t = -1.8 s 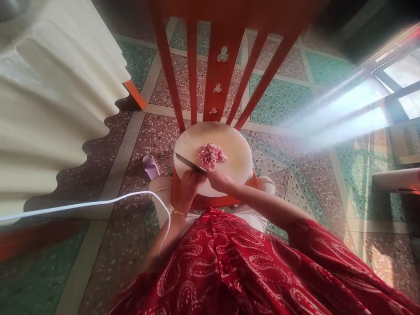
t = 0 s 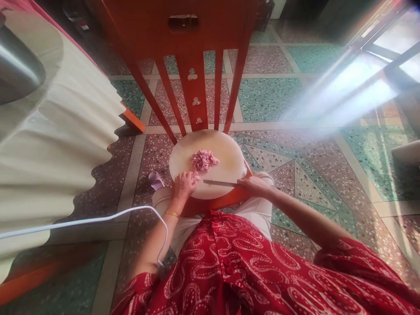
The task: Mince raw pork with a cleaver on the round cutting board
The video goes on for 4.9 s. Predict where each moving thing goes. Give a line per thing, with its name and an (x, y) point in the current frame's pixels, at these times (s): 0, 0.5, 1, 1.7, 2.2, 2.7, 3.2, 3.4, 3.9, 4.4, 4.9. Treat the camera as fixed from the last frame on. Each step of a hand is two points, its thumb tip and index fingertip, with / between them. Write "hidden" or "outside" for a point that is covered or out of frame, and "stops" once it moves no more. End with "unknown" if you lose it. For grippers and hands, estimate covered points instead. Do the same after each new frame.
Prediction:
steel cleaver: (221, 183) (201, 166) (200, 172) (192, 171) (195, 171) (199, 176) (201, 175) (181, 168) (200, 176) (193, 175) (194, 175)
left hand: (194, 179)/(192, 176) (198, 178)/(193, 177) (199, 181)/(202, 178) stops
right hand: (238, 186)/(240, 188) (218, 175)/(215, 174) (216, 184)/(215, 184) (209, 181)/(206, 179) (211, 181)/(208, 177) (217, 187)/(215, 185) (214, 184)/(213, 183) (201, 179)/(199, 177) (220, 186)/(217, 184) (210, 184)/(207, 182) (209, 181)/(207, 179)

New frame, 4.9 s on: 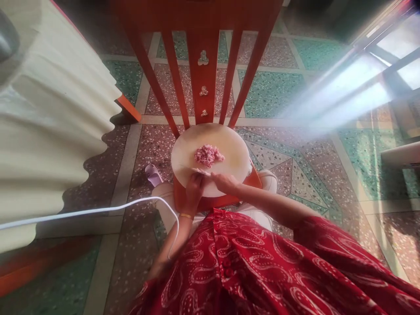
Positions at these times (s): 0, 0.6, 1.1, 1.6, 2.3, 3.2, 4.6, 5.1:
steel cleaver: (199, 171) (187, 167) (187, 167) (206, 176) (186, 168) (192, 172) (203, 176) (205, 171)
right hand: (215, 179)/(212, 177) (211, 180)/(206, 176) (208, 179)/(206, 177) (224, 184)/(220, 182) (209, 180)/(205, 179) (215, 183)/(209, 179) (219, 185)/(214, 178) (226, 183)/(219, 175)

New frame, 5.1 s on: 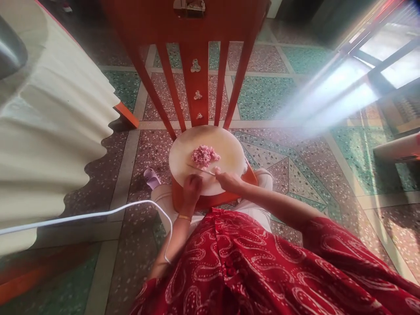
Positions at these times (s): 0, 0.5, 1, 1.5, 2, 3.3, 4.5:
steel cleaver: (202, 170) (183, 169) (186, 170) (201, 176) (196, 174) (197, 176) (184, 169)
right hand: (222, 180)/(216, 173) (204, 178)/(200, 175) (207, 179)/(203, 176) (222, 185)/(217, 182) (213, 182)/(209, 178) (213, 182)/(209, 179) (205, 180)/(202, 177)

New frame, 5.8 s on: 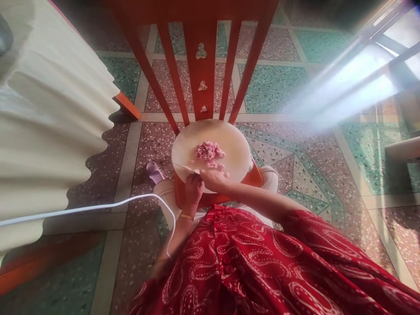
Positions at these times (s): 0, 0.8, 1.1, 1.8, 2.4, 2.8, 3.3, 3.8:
steel cleaver: (188, 168) (201, 167) (201, 174) (186, 165) (205, 171) (205, 169) (203, 174) (204, 173)
right hand: (209, 180)/(206, 178) (222, 180)/(217, 173) (221, 185)/(216, 180) (204, 177)/(202, 175) (225, 183)/(219, 175) (223, 183)/(219, 175) (222, 186)/(218, 177) (221, 183)/(215, 173)

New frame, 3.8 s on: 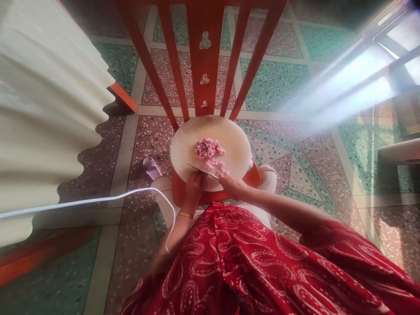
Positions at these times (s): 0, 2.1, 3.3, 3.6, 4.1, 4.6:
steel cleaver: (203, 171) (204, 171) (202, 170) (188, 164) (210, 164) (203, 169)
right hand: (220, 181)/(215, 171) (220, 181)/(214, 173) (217, 179)/(210, 167) (209, 176)/(206, 169) (227, 179)/(222, 167) (225, 180)/(217, 169)

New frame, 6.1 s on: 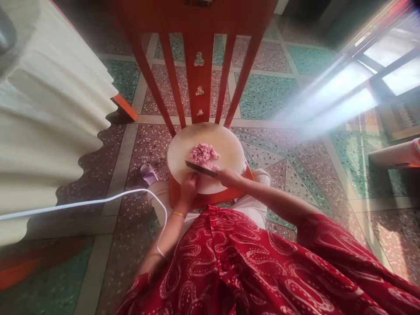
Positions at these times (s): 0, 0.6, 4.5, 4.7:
steel cleaver: (201, 169) (217, 166) hidden (204, 157)
large chunk of raw pork: hidden hidden (6, 107) (170, 154)
left hand: (199, 178)/(201, 176) (198, 150)/(200, 149) outside (163, 147)/(170, 142)
right hand: (216, 177)/(215, 174) (233, 165)/(232, 166) unknown

